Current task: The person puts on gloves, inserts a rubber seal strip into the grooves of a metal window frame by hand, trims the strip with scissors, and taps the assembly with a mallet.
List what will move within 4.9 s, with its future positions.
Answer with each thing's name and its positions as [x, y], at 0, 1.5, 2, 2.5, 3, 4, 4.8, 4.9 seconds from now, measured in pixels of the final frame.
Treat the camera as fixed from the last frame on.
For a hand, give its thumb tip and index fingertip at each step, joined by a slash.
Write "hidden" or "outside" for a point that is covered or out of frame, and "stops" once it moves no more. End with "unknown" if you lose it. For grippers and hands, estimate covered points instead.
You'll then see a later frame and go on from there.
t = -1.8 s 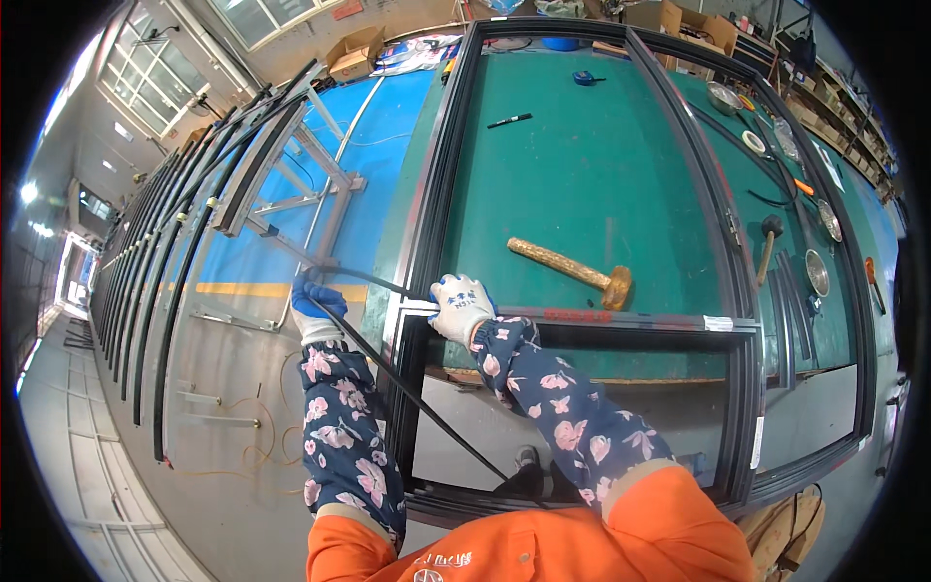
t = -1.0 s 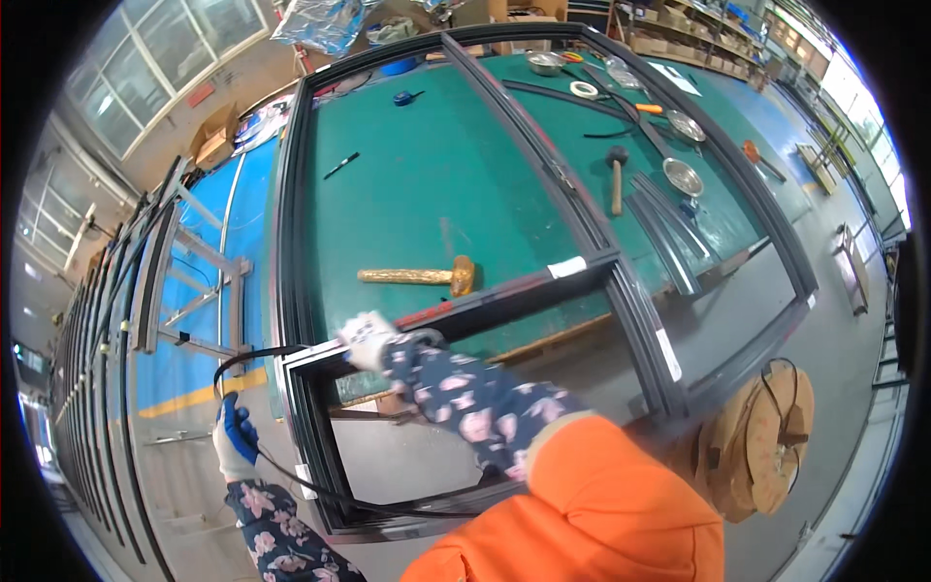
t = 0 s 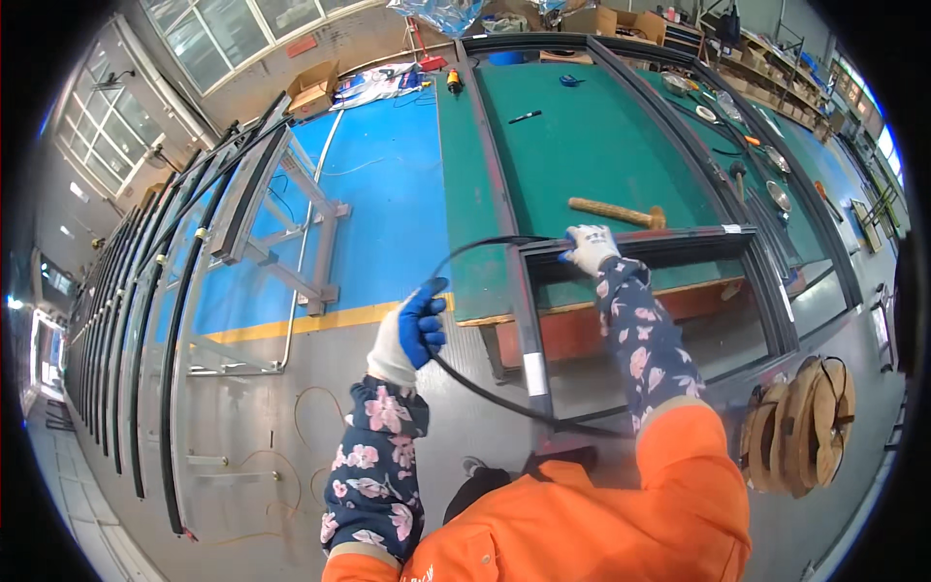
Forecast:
black rubber seal strip: [433, 354] [601, 160] [595, 164] [619, 193] [596, 190] [590, 166] [585, 159] [581, 163]
left hand: [428, 286]/[443, 282] [578, 162]/[594, 174] [541, 157]/[531, 166] [554, 200]/[561, 208] [541, 198]/[546, 204] [518, 188]/[535, 201] [520, 204]/[540, 204] [523, 203]/[543, 203]
right hand: [564, 255]/[569, 236] [601, 270]/[618, 295] [602, 285]/[611, 303] [594, 310]/[607, 326] [583, 314]/[607, 332] [525, 250]/[551, 244] [533, 233]/[549, 228] [531, 235]/[548, 231]

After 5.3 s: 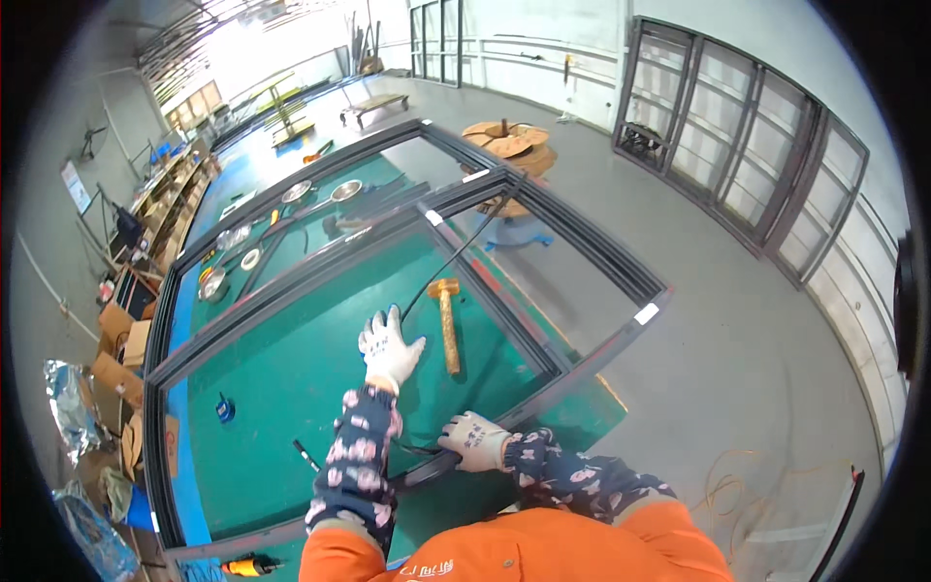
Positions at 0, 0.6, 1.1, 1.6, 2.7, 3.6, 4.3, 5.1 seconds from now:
black rubber seal strip: [415, 300] [373, 372] [306, 411] [326, 442] [328, 432] [300, 459] [274, 457] [280, 452]
left hand: [417, 343]/[396, 317] [341, 428]/[356, 445] [282, 483]/[288, 483] [316, 503]/[308, 505] [328, 498]/[314, 479] [298, 504]/[293, 500] [304, 536]/[292, 520] [304, 529]/[293, 513]
right hand: [459, 459]/[450, 444] [458, 464]/[448, 447] [453, 476]/[448, 460] [451, 490]/[441, 472] [403, 511]/[396, 494] [377, 517]/[374, 502] [337, 525]/[328, 509] [344, 517]/[328, 496]

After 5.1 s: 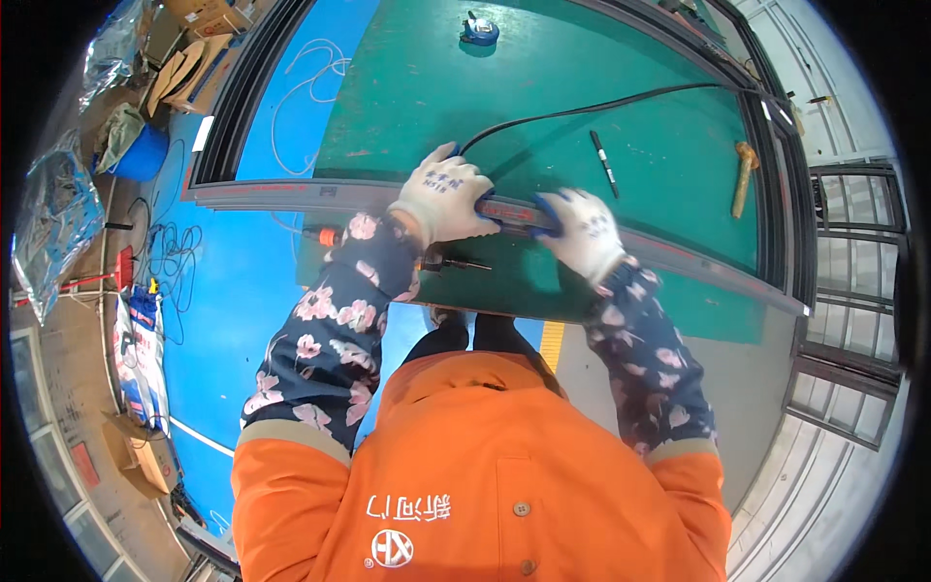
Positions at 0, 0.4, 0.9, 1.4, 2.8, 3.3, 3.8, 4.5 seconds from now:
black rubber seal strip: [538, 118] [513, 121] [525, 128] [552, 116] [489, 54] [408, 82] [364, 117] [352, 106]
left hand: [481, 220]/[479, 192] [451, 208]/[455, 180] [445, 210]/[450, 181] [444, 175]/[458, 131] [382, 84]/[379, 91] [318, 122]/[310, 131] [278, 187]/[274, 167] [297, 195]/[312, 164]
right hand: [547, 236]/[546, 202] [685, 268]/[696, 250] [489, 218]/[494, 193] [451, 219]/[458, 197] [401, 227]/[408, 204] [390, 229]/[397, 209] [364, 234]/[370, 215] [354, 232]/[364, 214]

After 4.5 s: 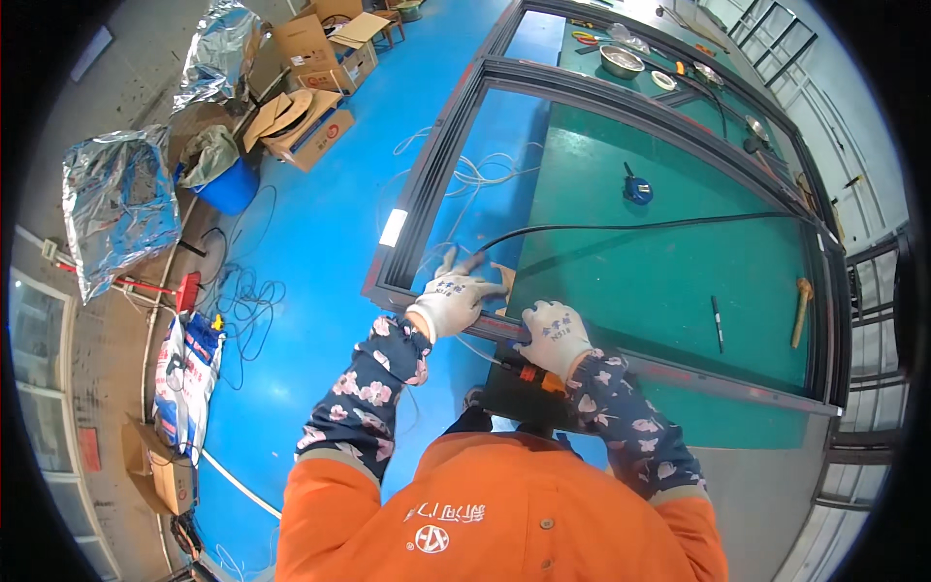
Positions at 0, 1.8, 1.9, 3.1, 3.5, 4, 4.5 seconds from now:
black rubber seal strip: [538, 228] [524, 211] [524, 213] [535, 230] [580, 207] [560, 163] [571, 179]
left hand: [475, 298]/[493, 273] [448, 325]/[456, 270] [426, 328]/[427, 274] [402, 217]/[431, 194] [464, 237]/[484, 234] [444, 205]/[469, 217] [437, 239]/[458, 251]
right hand: [523, 343]/[533, 328] [471, 320]/[481, 301] [469, 319]/[480, 299] [459, 333]/[467, 315] [450, 317]/[460, 306] [469, 338]/[499, 353] [463, 345]/[484, 379]

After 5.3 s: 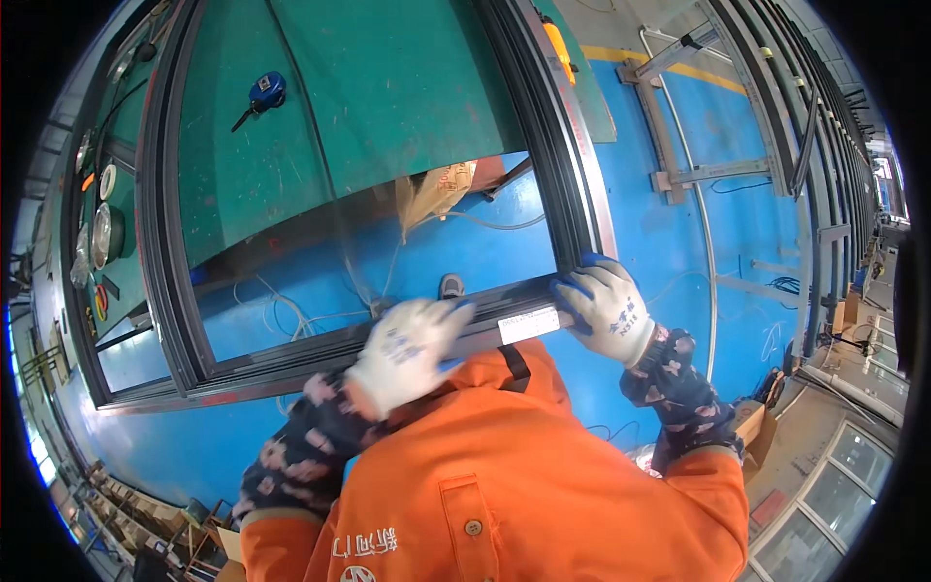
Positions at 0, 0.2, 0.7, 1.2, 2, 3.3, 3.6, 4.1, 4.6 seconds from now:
black rubber seal strip: [332, 196] [274, 224] [288, 209] [282, 185] [235, 220] [261, 208] [250, 225] [235, 219] [183, 216]
left hand: [460, 356]/[468, 311] [410, 369]/[408, 328] [451, 341]/[447, 313] [447, 333]/[450, 309] [333, 369]/[319, 333] [322, 364]/[308, 340] [320, 358]/[308, 338] [268, 380]/[250, 348] [247, 389]/[232, 361]
right hand: [568, 315]/[562, 284] [574, 317]/[566, 288] [513, 325]/[502, 289] [475, 323]/[470, 302] [442, 342]/[435, 317] [361, 348]/[355, 328] [344, 349]/[341, 332] [389, 343]/[385, 322] [420, 349]/[422, 322]

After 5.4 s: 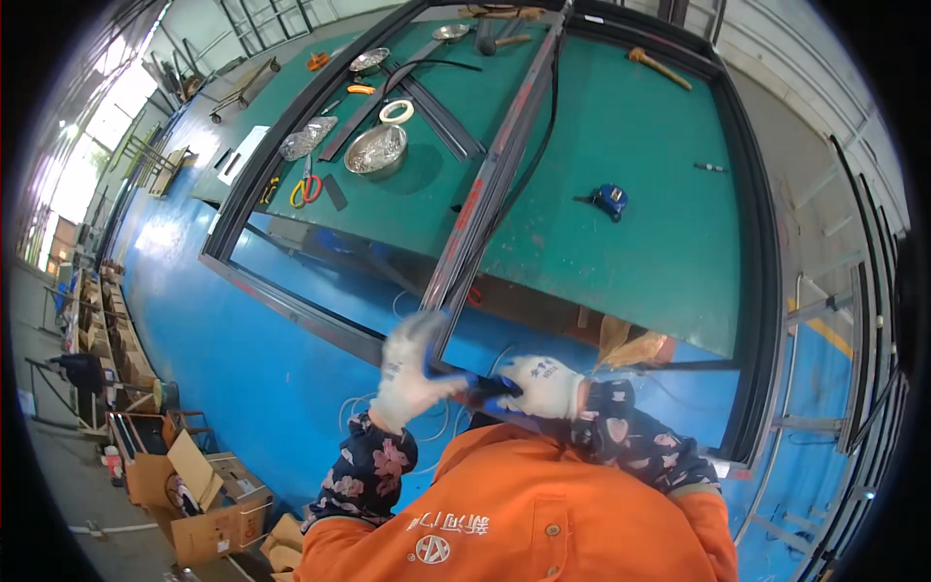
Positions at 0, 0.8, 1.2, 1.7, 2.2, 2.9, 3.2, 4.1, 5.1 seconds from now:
black rubber seal strip: [512, 196] [551, 222] [544, 208] [533, 186] [542, 140] [545, 115] [555, 104] [545, 102] [545, 102]
left hand: [468, 384]/[458, 327] [443, 364]/[426, 324] [458, 353]/[438, 329] [465, 331]/[445, 310] [466, 339]/[446, 322] [455, 349]/[434, 327] [456, 355]/[434, 334] [451, 333]/[434, 319] [374, 337]/[370, 331]
right hand: [502, 402]/[499, 381] [495, 313]/[490, 300] [484, 300]/[487, 277] [481, 299]/[459, 275] [497, 274]/[475, 248] [512, 224]/[491, 193] [526, 200]/[508, 175] [475, 243]/[480, 245] [466, 221]/[489, 224]

